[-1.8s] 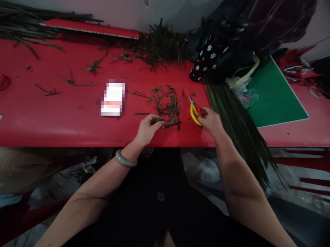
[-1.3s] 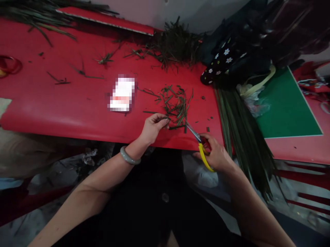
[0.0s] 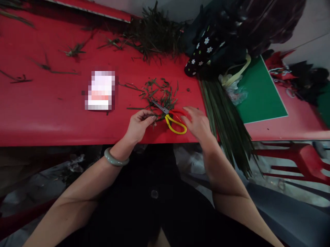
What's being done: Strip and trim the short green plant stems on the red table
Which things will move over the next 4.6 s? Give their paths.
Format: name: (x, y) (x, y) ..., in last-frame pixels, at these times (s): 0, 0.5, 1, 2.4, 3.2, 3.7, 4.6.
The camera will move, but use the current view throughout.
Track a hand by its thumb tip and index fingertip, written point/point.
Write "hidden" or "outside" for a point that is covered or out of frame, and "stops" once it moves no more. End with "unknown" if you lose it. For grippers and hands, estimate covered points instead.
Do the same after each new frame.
scissors with yellow and red handles: (172, 118) (172, 118) (172, 118) (187, 100) (191, 102) stops
right hand: (184, 118)/(183, 109) (194, 111)/(191, 110) (187, 103)/(188, 94) (189, 105)/(190, 98) (161, 117)/(160, 117) (164, 118)/(163, 119) (162, 119)/(161, 122)

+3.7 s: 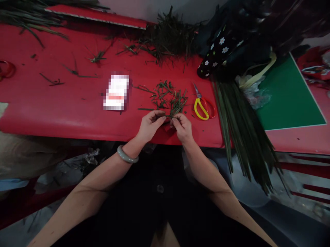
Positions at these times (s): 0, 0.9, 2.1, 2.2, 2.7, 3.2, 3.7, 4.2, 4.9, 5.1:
left hand: (165, 118)/(164, 113) (167, 121)/(166, 119) (170, 124)/(168, 121) (170, 125)/(168, 121) (171, 127)/(167, 123) (168, 120)/(166, 118) (164, 119)/(162, 113) (166, 119)/(164, 115) (167, 119)/(168, 118) (167, 119)/(167, 119)

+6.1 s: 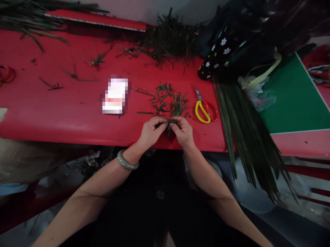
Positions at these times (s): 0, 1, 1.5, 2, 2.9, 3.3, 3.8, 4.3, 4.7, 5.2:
left hand: (167, 124)/(168, 124) (168, 125)/(167, 123) (164, 122)/(163, 120) (164, 122)/(163, 118) (165, 122)/(162, 122) (168, 126)/(169, 127) (167, 125)/(167, 127) (167, 125)/(167, 127) (165, 124)/(166, 127) (164, 125)/(170, 118)

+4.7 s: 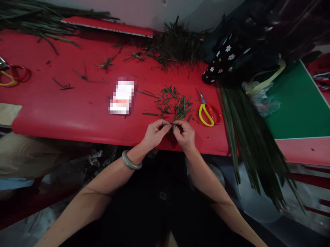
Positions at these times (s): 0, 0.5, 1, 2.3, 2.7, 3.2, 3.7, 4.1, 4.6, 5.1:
left hand: (170, 126)/(170, 128) (169, 126)/(175, 120) (170, 125)/(173, 124) (169, 124)/(172, 122) (171, 125)/(174, 124) (170, 125)/(170, 124) (170, 124)/(172, 124) (172, 126)/(172, 124) (174, 128)/(174, 129) (168, 123)/(171, 126)
right hand: (175, 126)/(172, 124) (173, 128)/(173, 125) (175, 125)/(174, 121) (175, 125)/(173, 122) (175, 124)/(172, 123) (178, 122)/(176, 123) (176, 124)/(175, 119) (175, 125)/(172, 124) (179, 124)/(177, 124) (179, 124)/(179, 122)

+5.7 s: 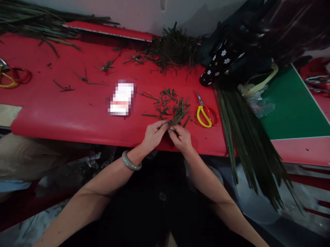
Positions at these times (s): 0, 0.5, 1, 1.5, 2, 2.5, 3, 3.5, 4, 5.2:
left hand: (167, 124)/(171, 123) (169, 125)/(172, 124) (171, 127)/(172, 131) (171, 130)/(172, 133) (168, 126)/(169, 124) (171, 128)/(173, 123) (171, 127)/(171, 125) (171, 128)/(172, 126) (170, 127)/(171, 126) (172, 131)/(174, 126)
right hand: (169, 131)/(169, 134) (177, 127)/(174, 123) (174, 129)/(173, 126) (173, 132)/(176, 133) (181, 125)/(178, 124) (175, 126)/(174, 126) (174, 126)/(173, 127) (175, 126)/(173, 124) (177, 125)/(175, 126) (182, 125)/(179, 124)

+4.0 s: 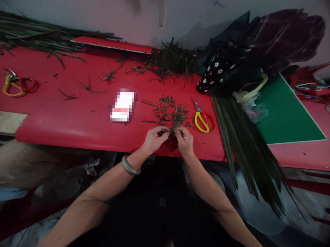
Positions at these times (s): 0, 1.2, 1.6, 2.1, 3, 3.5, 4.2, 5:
left hand: (169, 133)/(170, 131) (171, 136)/(173, 131) (173, 137)/(173, 134) (171, 136)/(175, 133) (170, 132)/(170, 134) (165, 127)/(166, 126) (169, 132)/(169, 128) (171, 134)/(171, 131)

